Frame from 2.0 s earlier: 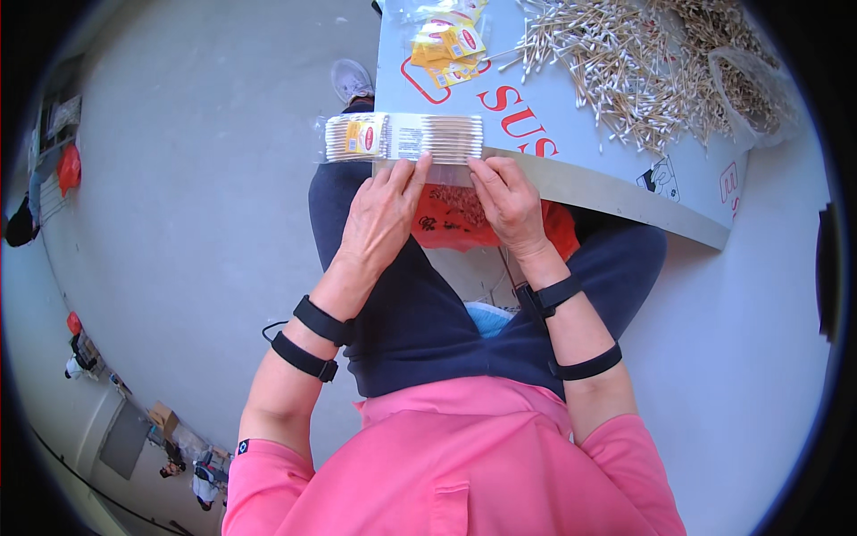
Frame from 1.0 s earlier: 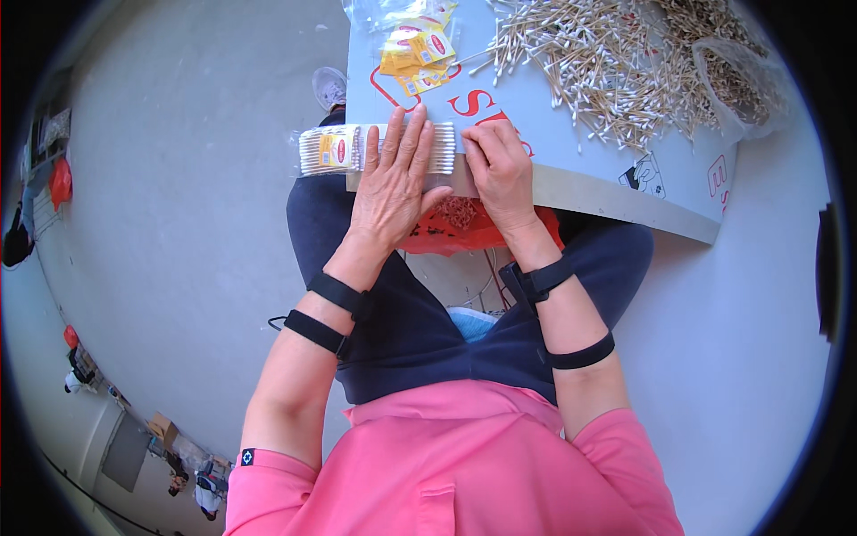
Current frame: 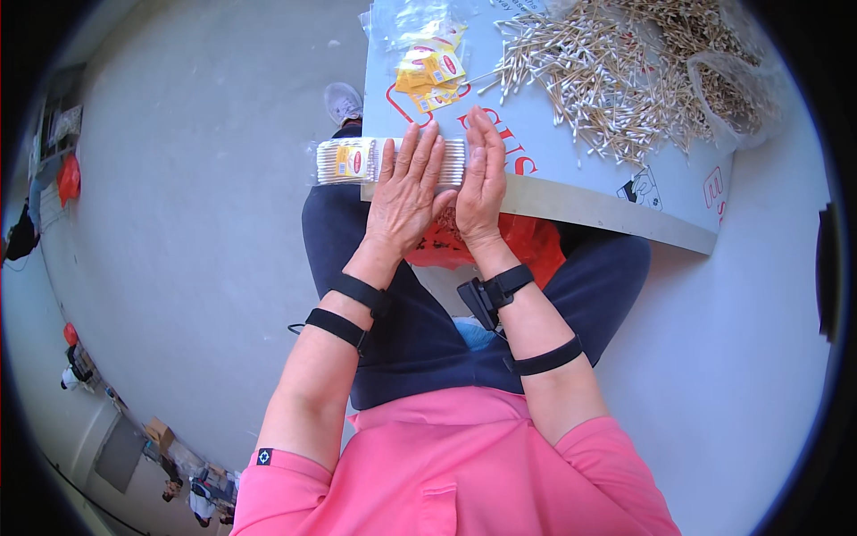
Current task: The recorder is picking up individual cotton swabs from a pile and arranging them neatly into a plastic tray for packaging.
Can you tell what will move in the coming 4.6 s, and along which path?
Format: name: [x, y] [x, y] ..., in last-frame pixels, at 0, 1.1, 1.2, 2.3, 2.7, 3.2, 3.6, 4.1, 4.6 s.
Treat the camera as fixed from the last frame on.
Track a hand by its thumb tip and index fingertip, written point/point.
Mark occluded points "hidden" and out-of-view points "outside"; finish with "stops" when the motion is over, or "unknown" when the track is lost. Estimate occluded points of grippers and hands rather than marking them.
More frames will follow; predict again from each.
row of cotton swabs: [449, 162] [429, 162] [429, 162] [401, 157] [391, 158] [384, 155] [376, 155] hidden hidden
left hand: [452, 193]/[439, 135] [317, 172]/[324, 135] [312, 173]/[318, 137] [326, 133]/[340, 145] [337, 134]/[349, 146] [330, 137]/[344, 148] [327, 137]/[337, 145] [323, 145]/[336, 139] [327, 147]/[338, 133]
right hand: [469, 145]/[466, 113] [491, 158]/[491, 127] [481, 161]/[486, 126] [411, 176]/[411, 129] [398, 176]/[400, 129] [391, 169]/[396, 125] [382, 169]/[389, 127] [388, 150]/[386, 115] [362, 160]/[361, 129]

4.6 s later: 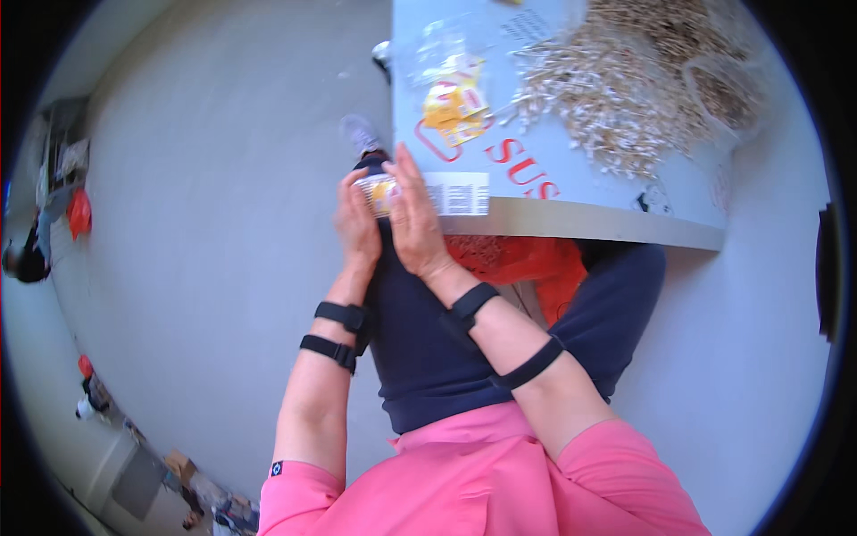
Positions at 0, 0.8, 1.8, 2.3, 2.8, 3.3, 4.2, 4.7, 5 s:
left hand: [350, 187]/[358, 172] [517, 227]/[521, 215] [501, 209]/[500, 191] [512, 199]/[517, 179] [530, 202]/[540, 187] [516, 211]/[519, 202] [518, 210]/[527, 194] [512, 200]/[521, 187] [510, 202]/[521, 187]
right hand: [390, 198]/[385, 168] [548, 195]/[559, 194] [552, 208]/[561, 195] [529, 187]/[535, 184] [580, 195]/[584, 192] [547, 189]/[554, 173] [569, 192]/[575, 186] [568, 185]/[572, 181] [535, 153]/[547, 152]

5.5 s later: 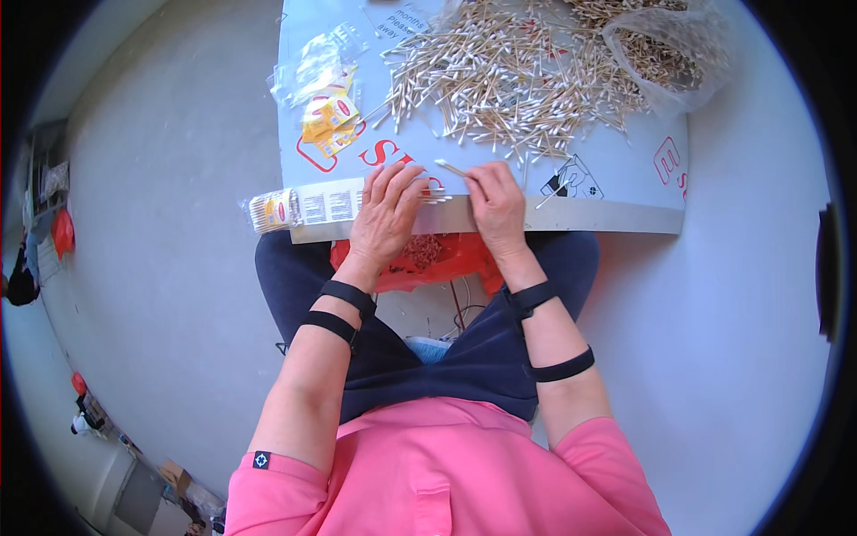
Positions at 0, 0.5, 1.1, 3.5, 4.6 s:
right hand: [467, 183]/[469, 176] [517, 185]/[530, 184] [512, 212]/[517, 214] [461, 160]/[464, 147] [456, 180]/[452, 171]

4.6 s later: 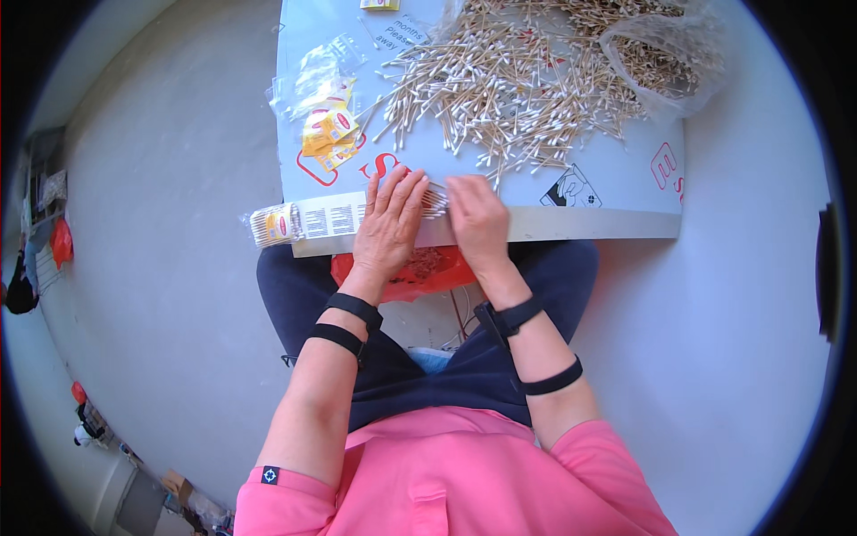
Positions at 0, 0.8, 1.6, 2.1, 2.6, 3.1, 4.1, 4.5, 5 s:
row of cotton swabs: [431, 201] [434, 203] [434, 199] [435, 199] [434, 199] [422, 196] [412, 197] stops
left hand: [416, 209]/[426, 177] [415, 213]/[427, 180] [417, 207]/[425, 177] [418, 208]/[427, 177] [419, 211]/[428, 178] [420, 218]/[409, 161] [381, 200]/[372, 159] [406, 192]/[396, 153] [376, 182]/[360, 148]
right hand: [460, 191]/[456, 182] [481, 170]/[482, 159] [463, 151]/[471, 153] [462, 184]/[467, 183] [464, 150]/[470, 144] [455, 192]/[458, 161] [461, 186]/[458, 156] [433, 191]/[438, 156] [450, 181]/[448, 149]

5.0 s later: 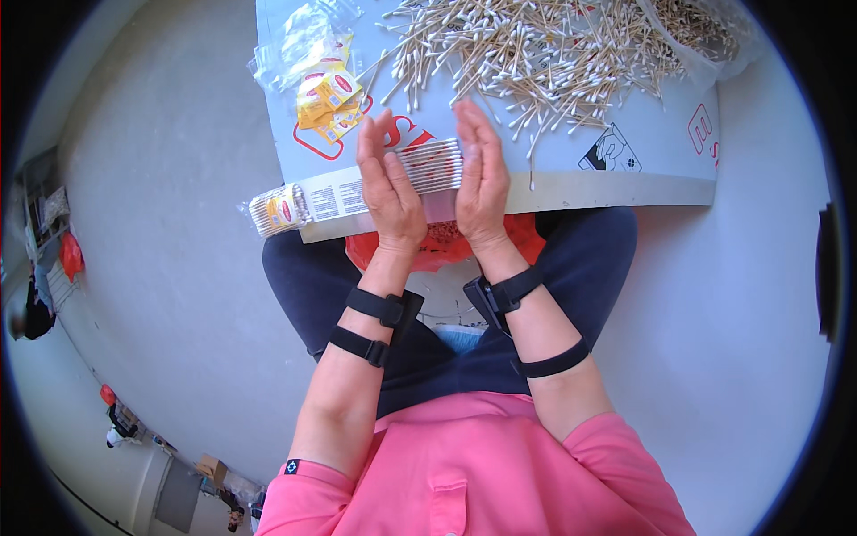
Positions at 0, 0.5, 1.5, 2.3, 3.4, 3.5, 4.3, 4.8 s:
clear swab packet with yellow label: [276, 209] [276, 209] [276, 209] [276, 209] [309, 187] [309, 186] [304, 193] [300, 201]
row of cotton swabs: [430, 166] [425, 170] [351, 190] [358, 188] [336, 186] [335, 185] [321, 196] hidden
left hand: [389, 153]/[367, 116] [338, 176]/[323, 141] [323, 176]/[296, 147] [335, 199]/[319, 154] [269, 182]/[290, 178] [269, 181]/[291, 177] [259, 190]/[274, 176] [270, 191]/[285, 178]

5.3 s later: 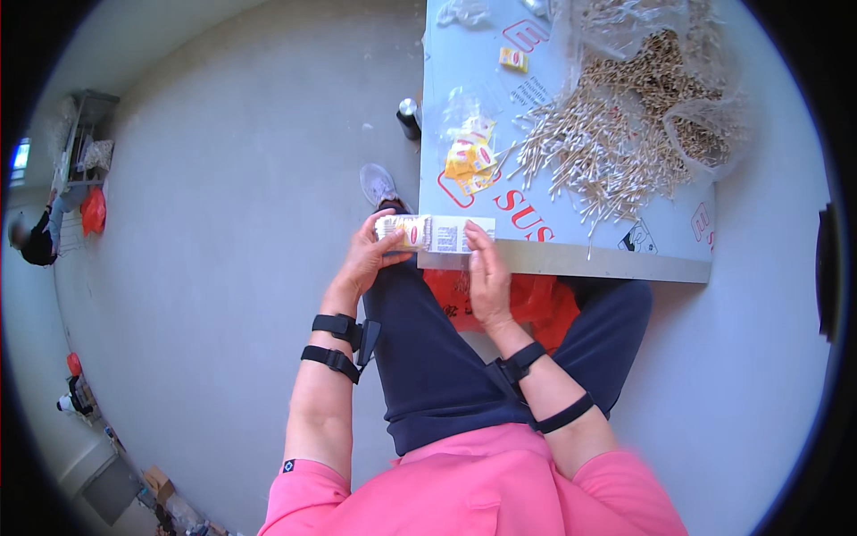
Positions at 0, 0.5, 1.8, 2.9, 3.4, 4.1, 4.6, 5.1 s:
clear swab packet with yellow label: [403, 233] [372, 242] [571, 330] [564, 289] [563, 285] [563, 302] [553, 259] [550, 229]
left hand: [402, 228]/[396, 211] [366, 238]/[369, 231] [554, 336]/[558, 307] [546, 285]/[554, 273] [537, 279]/[561, 268] [538, 297]/[562, 285] [556, 251]/[556, 240] [530, 229]/[531, 212]
right hand: [474, 252]/[464, 233] [404, 219]/[400, 191] [577, 348]/[588, 327] [575, 293]/[570, 287] [573, 304]/[574, 294] [571, 310]/[574, 309] [560, 250]/[557, 246] [564, 224]/[567, 222]

